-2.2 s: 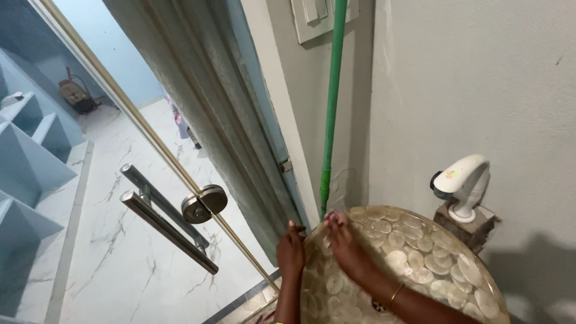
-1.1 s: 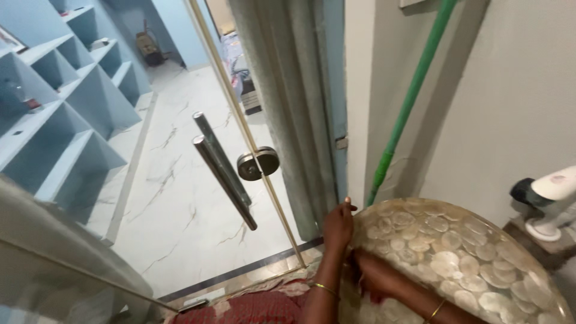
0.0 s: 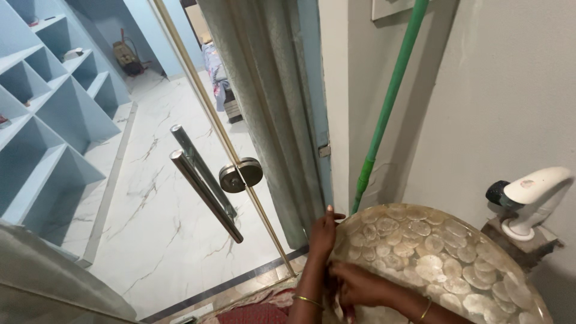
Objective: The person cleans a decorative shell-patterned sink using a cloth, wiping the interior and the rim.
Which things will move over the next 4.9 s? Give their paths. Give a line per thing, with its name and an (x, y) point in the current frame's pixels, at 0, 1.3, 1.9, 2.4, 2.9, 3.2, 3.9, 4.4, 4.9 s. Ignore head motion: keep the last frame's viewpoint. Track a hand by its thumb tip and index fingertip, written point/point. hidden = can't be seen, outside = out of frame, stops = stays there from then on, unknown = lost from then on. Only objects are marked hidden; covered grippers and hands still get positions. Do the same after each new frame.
red, white and black striped cloth: (339, 295) (348, 253) (345, 247) (349, 239) (346, 240) (344, 241) (341, 249) (353, 233) (337, 270)
left hand: (330, 207)/(342, 217) (330, 205)/(341, 215) (330, 204)/(342, 215) (329, 205)/(340, 216) (329, 205)/(341, 216) (327, 205)/(341, 216) (324, 204)/(340, 216) (319, 208)/(337, 217) (314, 245)/(322, 245)
right hand: (340, 298)/(330, 283) (349, 260)/(345, 238) (348, 256)/(344, 232) (353, 245)/(349, 224) (353, 247)/(343, 225) (352, 246)/(342, 228) (350, 253)/(335, 233) (360, 236)/(347, 218) (343, 276)/(328, 265)

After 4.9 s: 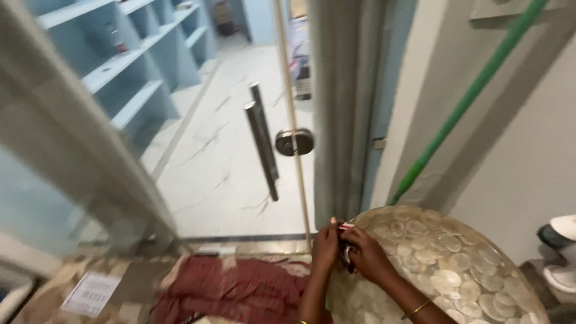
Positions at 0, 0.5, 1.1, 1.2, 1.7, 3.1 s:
red, white and black striped cloth: (347, 247) (350, 295) outside outside (369, 319) (514, 289)
left hand: (334, 220)/(342, 224) (325, 266)/(314, 260) (323, 277)/(313, 265) (328, 278)/(314, 262) (334, 260)/(326, 246) (370, 220)/(364, 219)
right hand: (352, 253)/(341, 239) (347, 290)/(329, 280) outside outside (356, 307)/(344, 293) (476, 275)/(499, 263)

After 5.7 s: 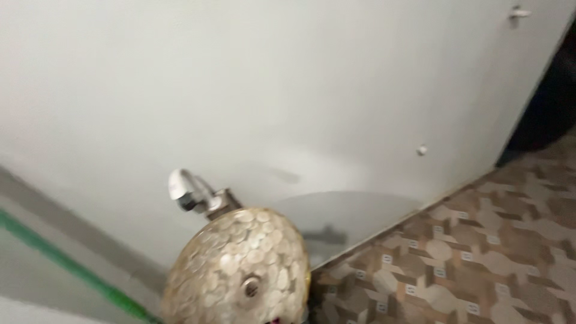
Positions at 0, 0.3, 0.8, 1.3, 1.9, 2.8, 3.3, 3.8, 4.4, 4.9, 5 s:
red, white and black striped cloth: (279, 321) (284, 299) (286, 221) (286, 218) (250, 201) (287, 219) (308, 273) (287, 243) (282, 306) (281, 238) (281, 235)
left hand: (183, 302)/(170, 299) (173, 314)/(158, 310) (176, 321)/(162, 316) (177, 321)/(162, 316) (172, 323)/(159, 316) (172, 322)/(158, 315) (174, 322)/(160, 317) outside outside (283, 314)/(273, 304) (300, 303)/(291, 294)
right hand: outside outside (294, 247)/(286, 236) (294, 239)/(288, 229) (260, 209)/(248, 204) (291, 231)/(291, 222) (311, 294)/(306, 274) (297, 262)/(281, 254) outside (294, 246)/(284, 247) (295, 244)/(285, 244)

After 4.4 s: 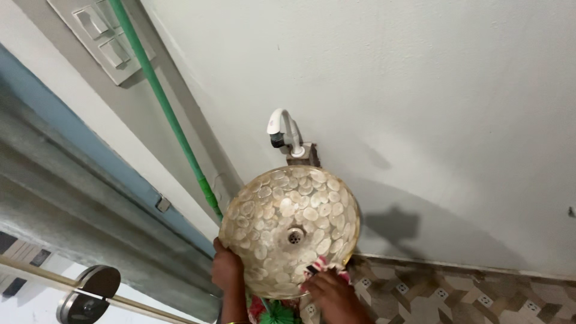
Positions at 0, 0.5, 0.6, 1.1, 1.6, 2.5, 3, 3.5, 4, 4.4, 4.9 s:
red, white and black striped cloth: (320, 270) (348, 214) (349, 212) (351, 214) (350, 214) (351, 213) (352, 217) (348, 222) (343, 188) (321, 172) (282, 167)
left hand: (227, 249)/(217, 239) (319, 276)/(314, 263) (337, 276)/(334, 265) (346, 267)/(342, 260) (348, 268)/(345, 261) (349, 267)/(346, 260) (349, 270)/(342, 257) (317, 269)/(311, 263) (251, 263)/(219, 253) (231, 256)/(212, 236) (230, 252)/(214, 230)
right hand: (316, 300)/(306, 287) (357, 228)/(347, 224) (358, 227)/(349, 222) (358, 228)/(349, 224) (359, 228)/(349, 224) (358, 227)/(349, 224) (356, 232)/(348, 231) (357, 241)/(346, 237) (355, 204)/(343, 200) (333, 182)/(322, 181) (291, 174)/(282, 175)

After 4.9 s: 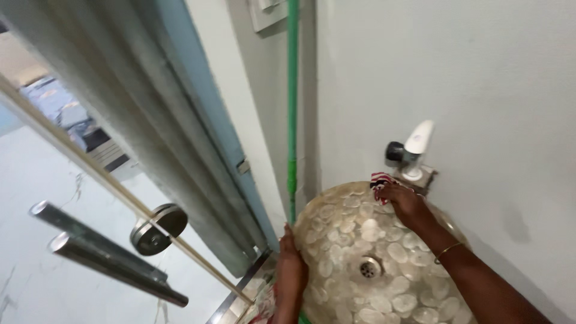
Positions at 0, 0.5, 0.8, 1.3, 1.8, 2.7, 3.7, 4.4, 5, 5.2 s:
red, white and black striped cloth: (382, 186) (310, 201) (296, 223) (295, 263) (300, 282) (295, 273) (294, 238) (367, 175) (411, 178) (432, 190)
left hand: (292, 255)/(285, 225) (298, 245)/(284, 225) (297, 261)/(280, 246) (326, 300)/(304, 298) (319, 304)/(301, 299) (325, 307)/(304, 301) (315, 303)/(301, 301) (315, 298)/(298, 299) (328, 296)/(308, 269) (340, 296)/(325, 274)
right hand: (389, 198)/(378, 195) (317, 207)/(307, 206) (309, 230)/(294, 229) (308, 262)/(290, 269) (315, 280)/(298, 289) (313, 275)/(292, 279) (300, 246)/(289, 242) (366, 189)/(364, 175) (406, 200)/(408, 189) (424, 214)/(427, 208)

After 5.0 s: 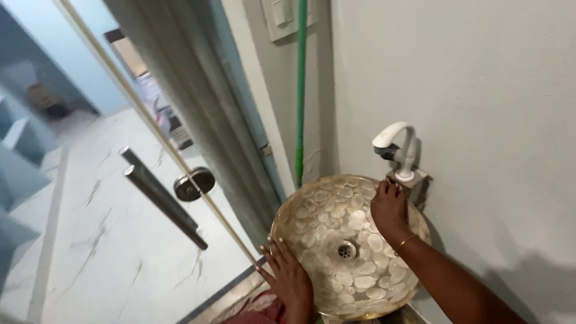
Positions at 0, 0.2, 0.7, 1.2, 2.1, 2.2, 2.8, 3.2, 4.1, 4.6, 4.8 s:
red, white and black striped cloth: (391, 183) (408, 196) (434, 257) (424, 255) (408, 208) (418, 222) (422, 252) (423, 253) (425, 254) (423, 232) (410, 212)
left hand: (291, 265)/(278, 239) (301, 268)/(294, 248) (310, 270)/(308, 260) (309, 276)/(309, 264) (317, 273)/(313, 260) (328, 265)/(325, 255) (409, 207)/(411, 204) (408, 205)/(411, 203) (400, 233)/(403, 229) (281, 241)/(270, 218) (278, 241)/(270, 222)
right hand: (382, 201)/(387, 193) (396, 217)/(402, 213) (415, 272)/(418, 278) (427, 263)/(432, 261) (410, 204)/(408, 214) (417, 222)/(413, 225) (427, 267)/(421, 254) (425, 270)/(421, 255) (429, 267)/(425, 257) (435, 239)/(424, 232) (416, 217)/(411, 214)

